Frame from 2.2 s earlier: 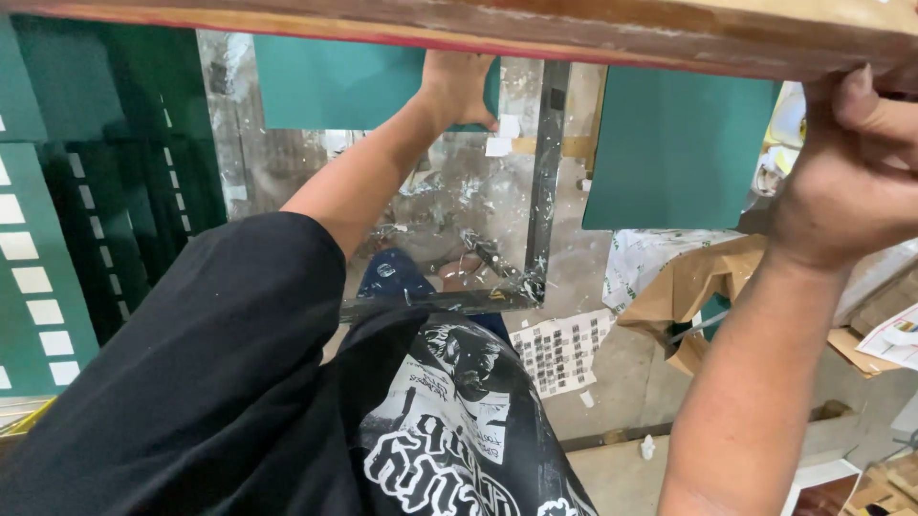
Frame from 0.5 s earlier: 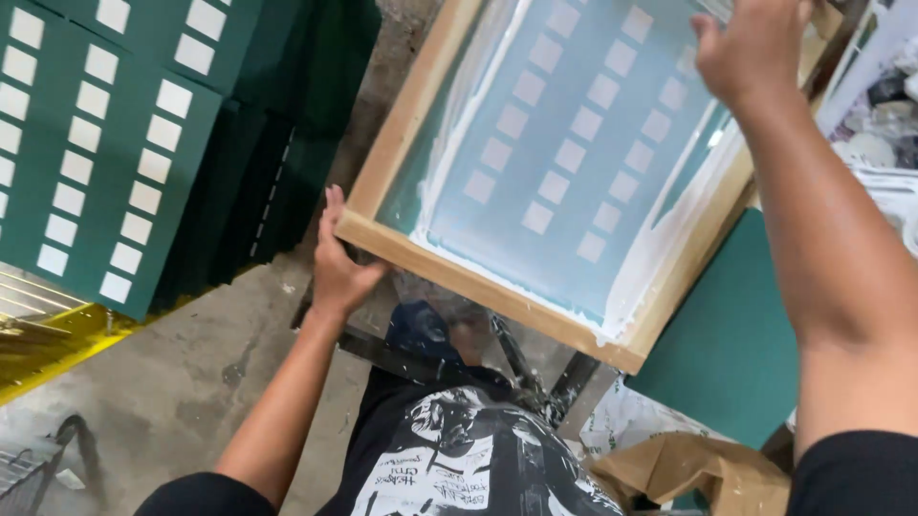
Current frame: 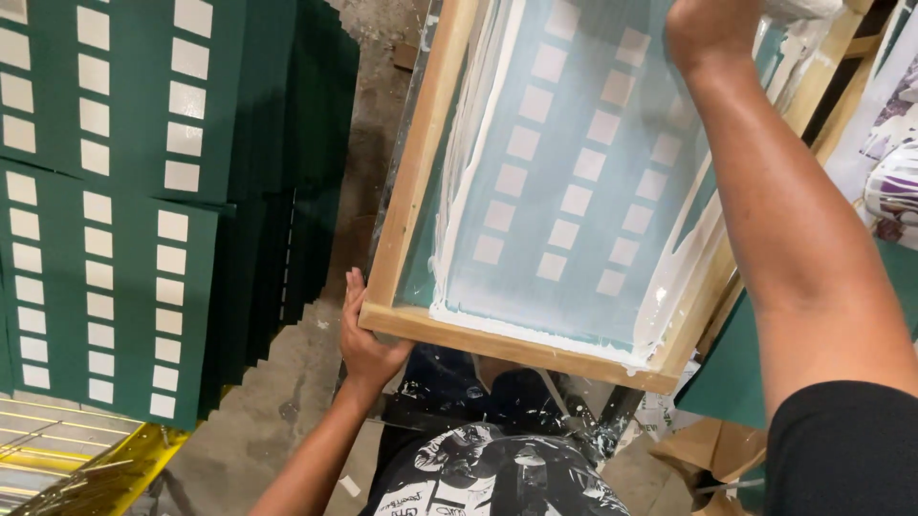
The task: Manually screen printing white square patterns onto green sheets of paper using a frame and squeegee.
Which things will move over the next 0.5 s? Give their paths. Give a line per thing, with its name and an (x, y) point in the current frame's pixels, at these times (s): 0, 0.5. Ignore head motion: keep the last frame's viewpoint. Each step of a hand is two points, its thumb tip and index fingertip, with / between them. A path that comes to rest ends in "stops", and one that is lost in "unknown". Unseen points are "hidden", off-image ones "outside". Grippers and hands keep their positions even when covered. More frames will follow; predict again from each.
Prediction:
wooden screen printing frame: (581, 158) (579, 198)

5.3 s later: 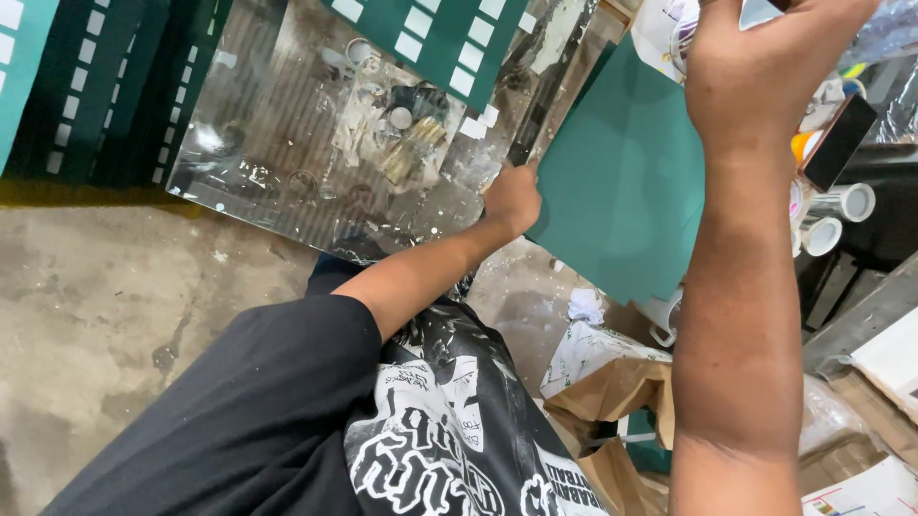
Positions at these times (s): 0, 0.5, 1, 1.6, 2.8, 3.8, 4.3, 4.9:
green paper sheet: (624, 179) (455, 62) (368, 48) (357, 50) hidden hidden hidden hidden
left hand: (527, 182)/(534, 170) (342, 41)/(345, 29) (403, 32)/outside (458, 113)/(478, 40) (172, 12)/outside (239, 32)/outside (235, 17)/outside (233, 17)/outside
right hand: outside (716, 12)/outside (753, 100)/(752, 82) (736, 21)/outside (523, 160)/(538, 124) unknown

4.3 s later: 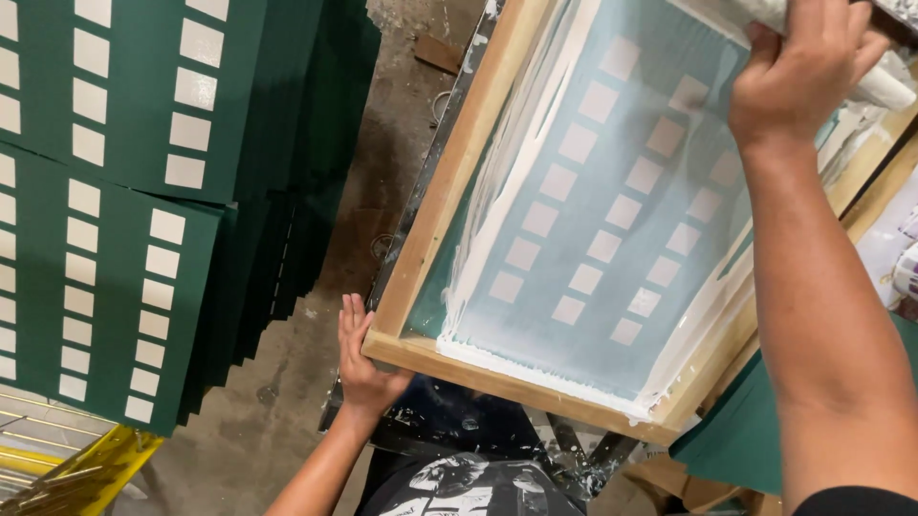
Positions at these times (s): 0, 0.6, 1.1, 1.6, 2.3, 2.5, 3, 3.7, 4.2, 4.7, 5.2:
wooden screen printing frame: (631, 186) (599, 242) (594, 295) (601, 320) (650, 196) (670, 145) (664, 171) outside outside outside outside
ink-covered squeegee: (810, 36) (627, 225) (561, 367) (566, 357) (828, 86) outside outside hidden hidden hidden hidden
green paper sheet: (739, 430) (739, 430) (739, 430) (739, 430) (739, 430) (739, 430) (739, 430) (739, 430) (714, 384) (706, 372) (484, 350)
left hand: (417, 348)/(370, 314) (411, 336)/(365, 312) (434, 340)/(356, 308) (429, 344)/(340, 314) (420, 350)/(373, 328) (428, 345)/(378, 321) (435, 337)/(380, 306) outside (639, 411)/(610, 373) (633, 391)/(615, 354) (374, 305)/(376, 301)
right hand: (768, 49)/(771, 19) (636, 234)/(637, 211) (568, 370)/(574, 349) (548, 349)/(582, 344) (757, 80)/(811, 34) outside (831, 1)/outside outside unknown

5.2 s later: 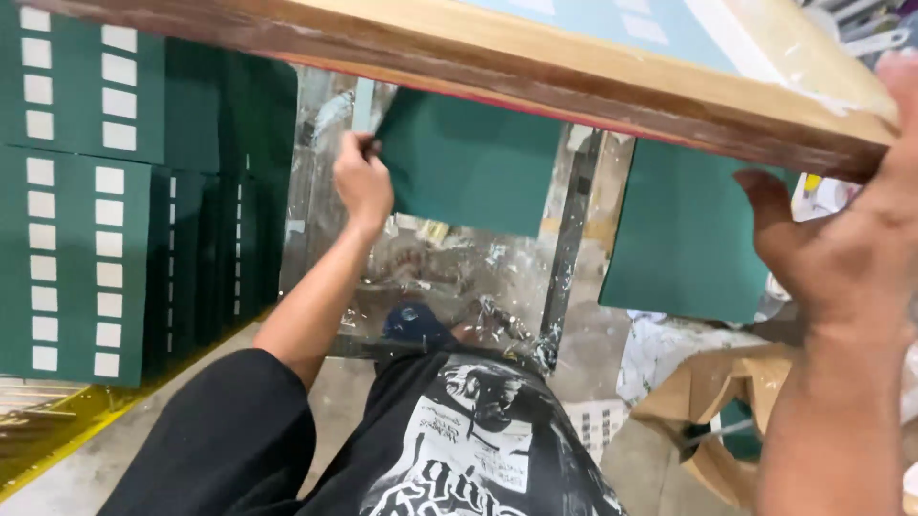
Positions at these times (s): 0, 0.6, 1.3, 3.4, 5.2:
wooden screen printing frame: (559, 57) (465, 159) (555, 121) (516, 39) (527, 91)
green paper sheet: (470, 165) (451, 165) (432, 166) hidden hidden
left hand: (374, 152)/(375, 147) (469, 190)/(470, 165) (537, 221)/(549, 149) (385, 224)/(333, 195) (399, 243)/(341, 214)
right hand: (741, 196)/(870, 109) (745, 259)/(763, 237) (790, 216)/(817, 179) outside (553, 18)/outside

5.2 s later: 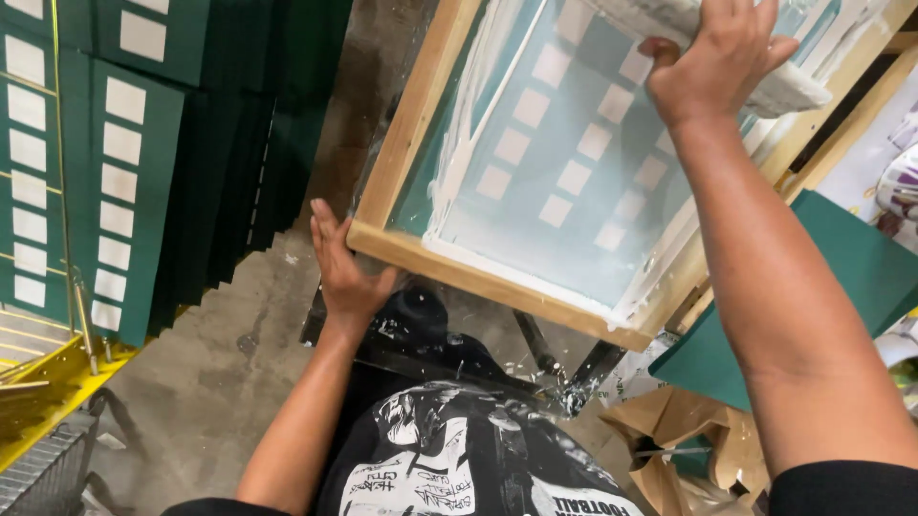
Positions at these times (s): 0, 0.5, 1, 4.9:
wooden screen printing frame: (595, 136) (633, 82) (623, 104) (617, 293)
green paper sheet: (839, 272) (839, 272) (839, 272) (449, 273)
left hand: (403, 255)/(346, 218) (390, 255)/(340, 219) (388, 259)/(339, 223) (535, 262)/(573, 187)

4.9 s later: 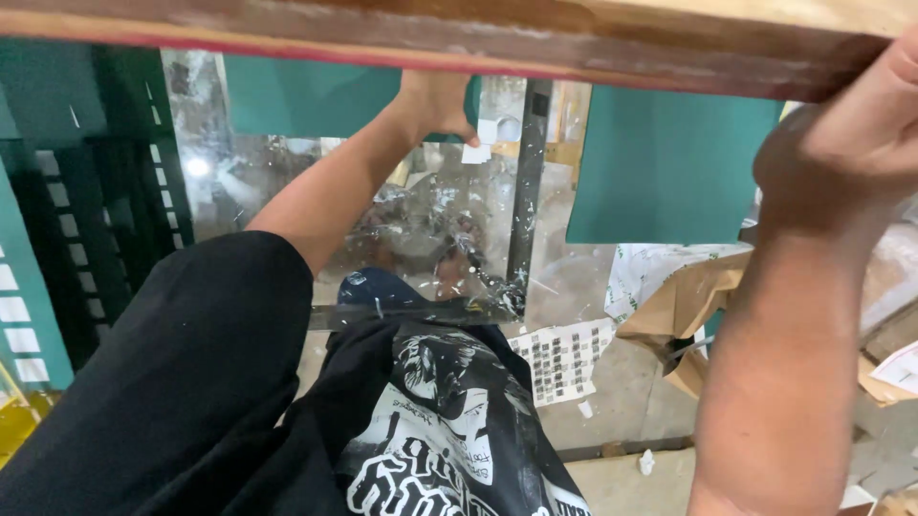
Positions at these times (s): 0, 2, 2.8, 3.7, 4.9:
wooden screen printing frame: (488, 36) outside (399, 56) outside outside
ink-covered squeegee: hidden outside (418, 145) outside hidden
left hand: (479, 146)/(483, 63) (270, 202)/(201, 175) (301, 191)/(199, 169) (298, 205)/(228, 176) outside
right hand: (883, 91)/(869, 37) outside (433, 170)/(432, 139) outside (678, 246)/(750, 205)

